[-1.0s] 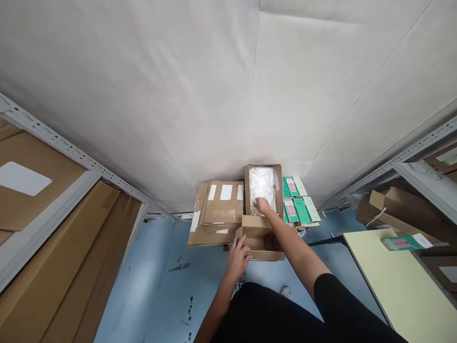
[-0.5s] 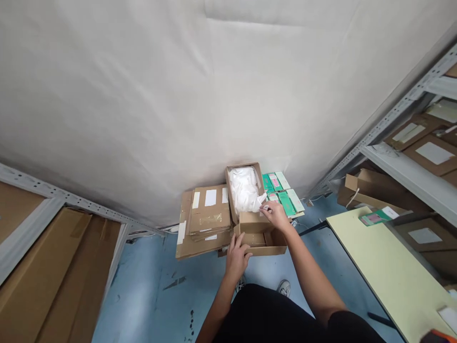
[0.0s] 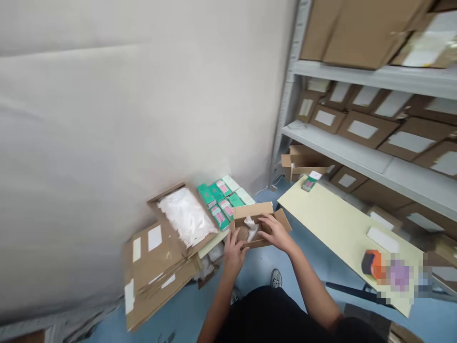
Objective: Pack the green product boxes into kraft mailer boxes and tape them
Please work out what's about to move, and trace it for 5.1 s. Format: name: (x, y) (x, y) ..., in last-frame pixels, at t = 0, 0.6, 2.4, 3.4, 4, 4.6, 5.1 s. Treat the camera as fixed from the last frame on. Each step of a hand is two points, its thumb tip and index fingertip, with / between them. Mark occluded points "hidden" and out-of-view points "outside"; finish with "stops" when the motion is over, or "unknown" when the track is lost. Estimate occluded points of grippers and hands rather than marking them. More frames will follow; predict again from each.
open kraft mailer box: (257, 227) (334, 212) (335, 192) (333, 202) (336, 208) (302, 223) (250, 241)
green product box: (311, 181) (311, 181) (339, 190) (329, 208) (329, 214) (295, 226) (251, 242)
piece of white padding: (251, 229) (324, 215) hidden hidden hidden hidden hidden
left hand: (245, 246)/(247, 244) (307, 221)/(312, 222) (331, 179)/(331, 169) (318, 209)/(324, 201) (317, 217)/(318, 217) (289, 242)/(291, 241) (246, 263)/(247, 261)
right hand: (260, 232)/(257, 219) (350, 219)/(352, 210) unknown

